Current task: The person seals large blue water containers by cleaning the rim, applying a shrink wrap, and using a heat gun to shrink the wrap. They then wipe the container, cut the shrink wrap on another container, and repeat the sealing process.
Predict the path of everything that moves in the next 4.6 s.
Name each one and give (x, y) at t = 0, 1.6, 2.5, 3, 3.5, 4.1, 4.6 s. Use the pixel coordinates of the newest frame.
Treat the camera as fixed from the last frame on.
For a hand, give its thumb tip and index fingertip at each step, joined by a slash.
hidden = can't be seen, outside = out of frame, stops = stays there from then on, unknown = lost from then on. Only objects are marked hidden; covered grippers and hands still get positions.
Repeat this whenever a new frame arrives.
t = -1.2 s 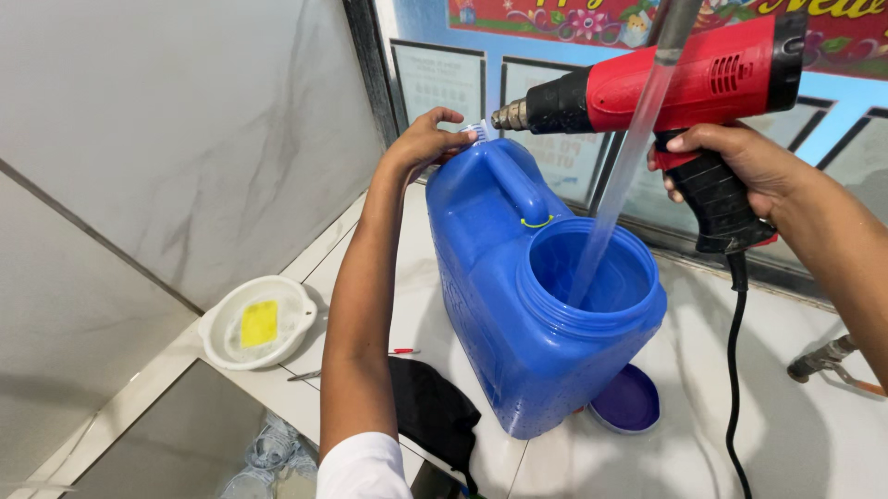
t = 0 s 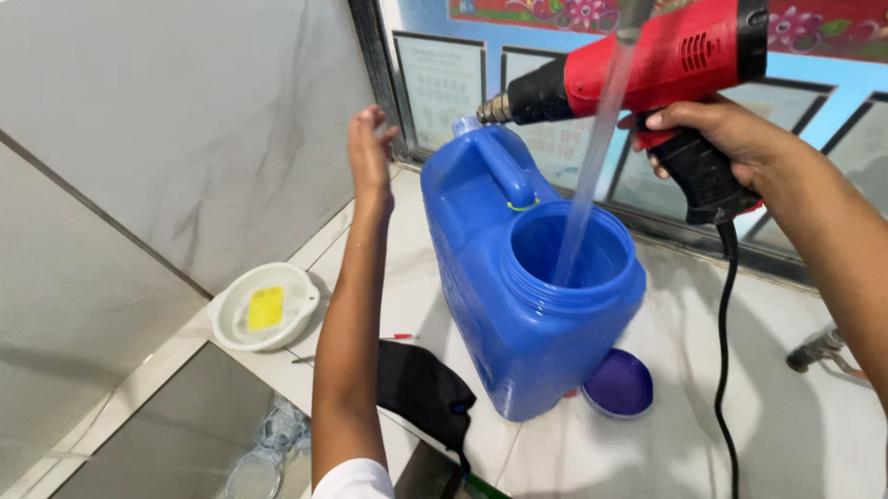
red and black heat gun: (663, 75) hidden outside hidden hidden hidden hidden
black and blue cloth: (423, 391) (423, 391) (423, 391) (423, 391) (419, 372) (411, 238) (456, 287)
left hand: (364, 112)/(378, 106) (721, 459)/(736, 449) (808, 478)/(823, 473) (722, 444)/(743, 422) (431, 372)/(404, 359) (406, 348)/(399, 321) (397, 364)/(396, 341)

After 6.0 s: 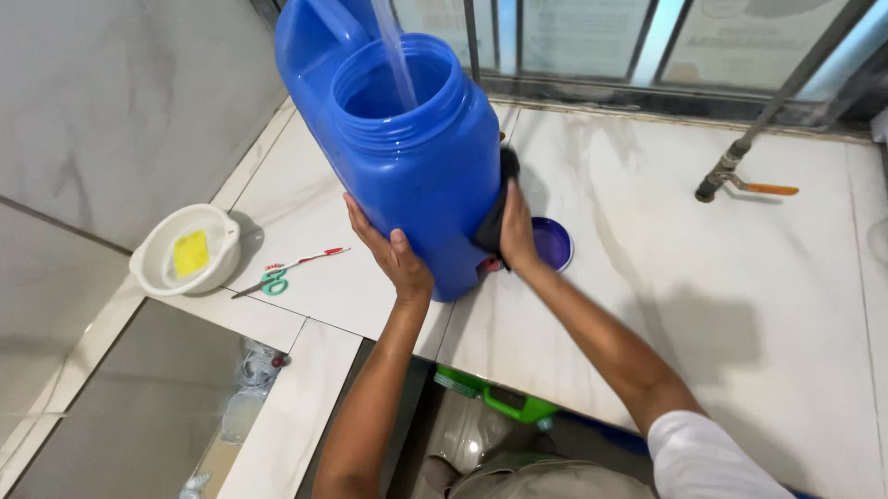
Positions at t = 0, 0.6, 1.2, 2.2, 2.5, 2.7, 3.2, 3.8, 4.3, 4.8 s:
black and blue cloth: (498, 205) (448, 89) hidden (688, 192) (626, 238) (613, 213) (562, 253) (635, 335) (450, 347) (381, 274)
round purple lid: (549, 245) (549, 245) (549, 245) (550, 243) (556, 272) (545, 288) (538, 272) (483, 341) (289, 414) (237, 423)
left hand: (394, 230)/(347, 197) (379, 254)/(339, 221) (382, 260)/(341, 227) (578, 271)/(551, 211) (578, 301)/(550, 234) (562, 321)/(536, 251) (553, 304)/(523, 234) (496, 371)/(489, 291) (322, 428)/(316, 354) (276, 431)/(263, 367)
right hand: (505, 186)/(504, 170) (427, 91)/(408, 106) (432, 153)/(412, 165) (663, 142)/(658, 139) (635, 205)/(644, 212) (585, 198)/(613, 177) (513, 270)/(504, 240) (598, 319)/(608, 288) (445, 332)/(449, 302) (380, 249)/(402, 224)

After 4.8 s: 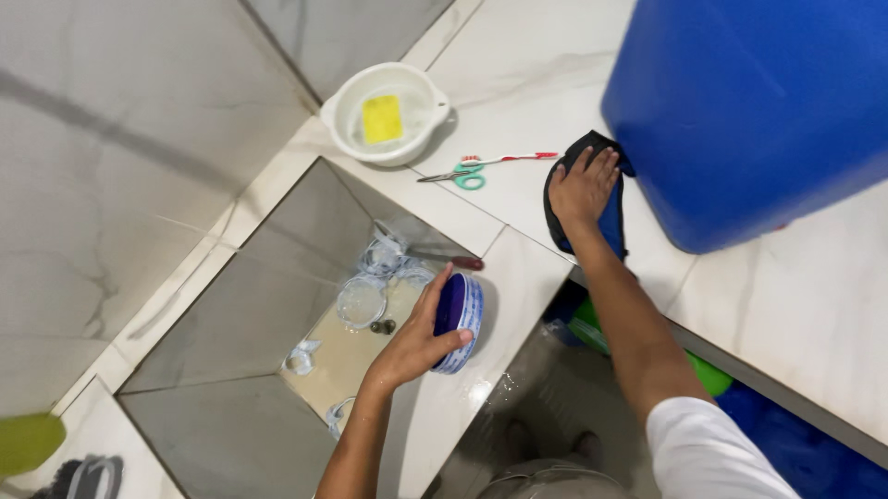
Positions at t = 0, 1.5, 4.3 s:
black and blue cloth: (587, 198) (496, 164) hidden
round purple lid: (457, 320) (344, 253) hidden
left hand: (473, 337)/(448, 265) (348, 254)/(335, 249) outside
right hand: (558, 169)/(590, 147) (505, 232)/(499, 206) outside

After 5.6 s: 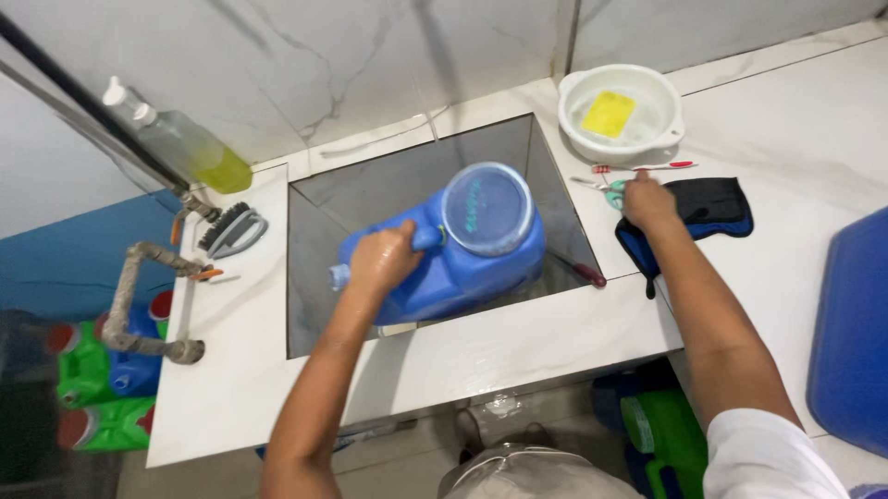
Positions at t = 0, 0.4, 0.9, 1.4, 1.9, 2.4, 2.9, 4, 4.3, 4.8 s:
scissors with teal handles: (613, 191) (612, 221) (561, 256) (553, 242) (585, 208) (556, 207) (509, 204) (507, 243) (539, 194) (540, 163)
blue water container with green writing on its lid: (441, 252) (466, 269) (471, 268) (470, 265) (474, 266) (474, 267) (475, 269) (471, 223) (471, 228) (469, 243)
left hand: (419, 248)/(406, 235) (461, 269)/(455, 262) (472, 271)/(467, 265) (473, 269)/(469, 264) (474, 269)/(471, 264) (471, 273)/(467, 267) (466, 275)/(464, 272) (459, 206)/(459, 207) (460, 211)/(459, 210) (459, 236)/(458, 232)
right hand: (628, 196)/(629, 191) (611, 227)/(605, 227) (588, 238)/(547, 265) (576, 221)/(541, 249) (570, 201)/(571, 226) (555, 219)/(557, 201) (517, 208)/(512, 194) (507, 251)/(507, 241) (544, 206)/(551, 188) (545, 174)/(549, 161)

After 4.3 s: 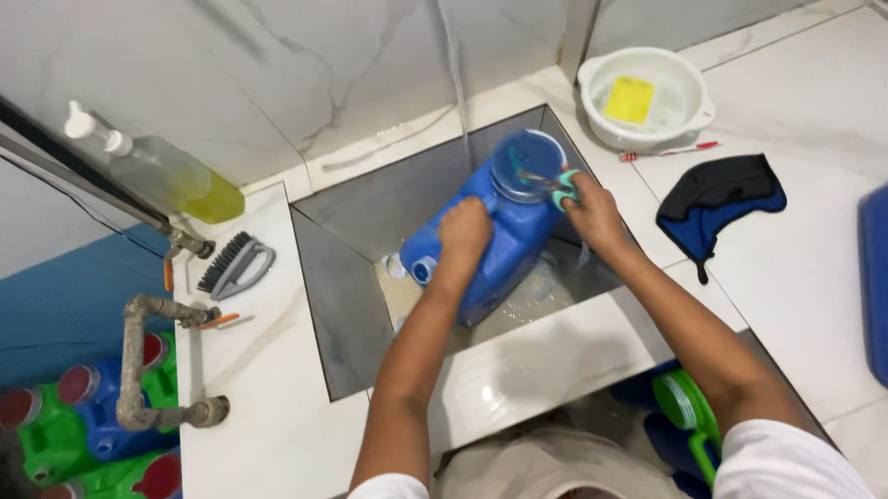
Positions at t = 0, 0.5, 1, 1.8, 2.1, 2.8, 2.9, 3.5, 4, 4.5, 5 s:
scissors with teal handles: (558, 187) (555, 156) (543, 170) (577, 160) (571, 199) (608, 228) (630, 221) (609, 194) (573, 185) (430, 189) (591, 177)
blue water container with green writing on its lid: (488, 229) (491, 246) (496, 246) (490, 241) (492, 247) (513, 263) (516, 263) (519, 263) (513, 263) (499, 252) (440, 253)
left hand: (476, 213)/(473, 212) (481, 240)/(477, 235) (487, 242)/(483, 238) (479, 236)/(473, 233) (492, 246)/(486, 243) (518, 263)/(515, 264) (520, 264)/(513, 263) (515, 269)/(511, 269) (509, 276)/(505, 273) (489, 255)/(483, 252) (387, 248)/(379, 248)
right hand: (564, 199)/(570, 180) (561, 167)/(563, 152) (566, 174)/(562, 172) (567, 155)/(565, 177) (587, 179)/(550, 216) (630, 207)/(594, 230) (638, 194)/(612, 215) (610, 210)/(611, 208) (580, 198)/(582, 184) (442, 200)/(440, 186) (594, 191)/(599, 177)

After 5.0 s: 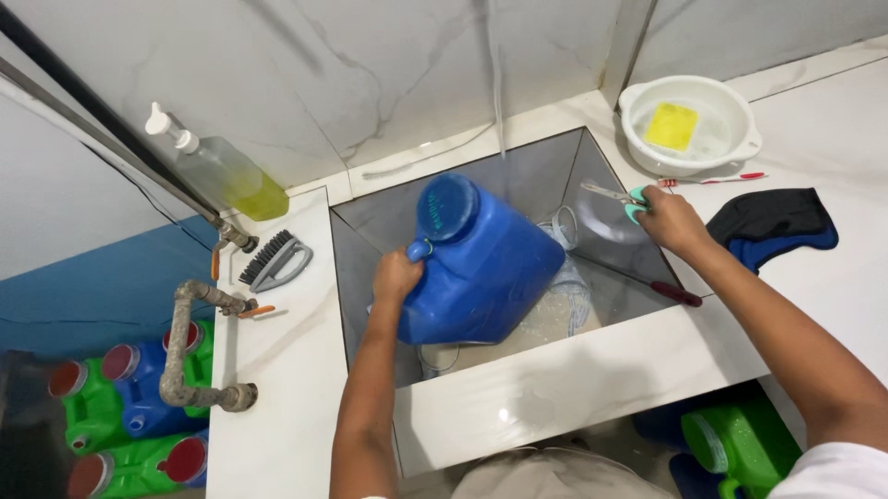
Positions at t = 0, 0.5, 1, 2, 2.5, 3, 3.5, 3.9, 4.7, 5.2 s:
scissors with teal handles: (627, 201) (505, 153) (575, 239) (548, 261) (552, 249) (555, 264) (565, 241) (572, 244) (673, 225) (697, 227)
blue water container with green writing on its lid: (469, 266) (475, 254) (473, 250) (477, 249) (484, 246) (487, 243) (486, 247) (478, 251) (466, 259) (525, 279)
left hand: (417, 256)/(410, 256) (468, 206)/(466, 207) (464, 201)/(466, 205) (485, 217)/(486, 222) (497, 219)/(498, 224) (505, 220)/(504, 224) (505, 224)/(503, 227) (486, 224)/(486, 226) (441, 244)/(441, 251) (524, 285)/(529, 264)
right hand: (629, 214)/(635, 202) (501, 168)/(514, 177) (569, 232)/(577, 269) (555, 268)/(547, 254) (556, 263)/(552, 245) (565, 272)/(560, 257) (567, 257)/(570, 243) (560, 252)/(562, 246) (661, 232)/(674, 223) (749, 327)/(758, 313)

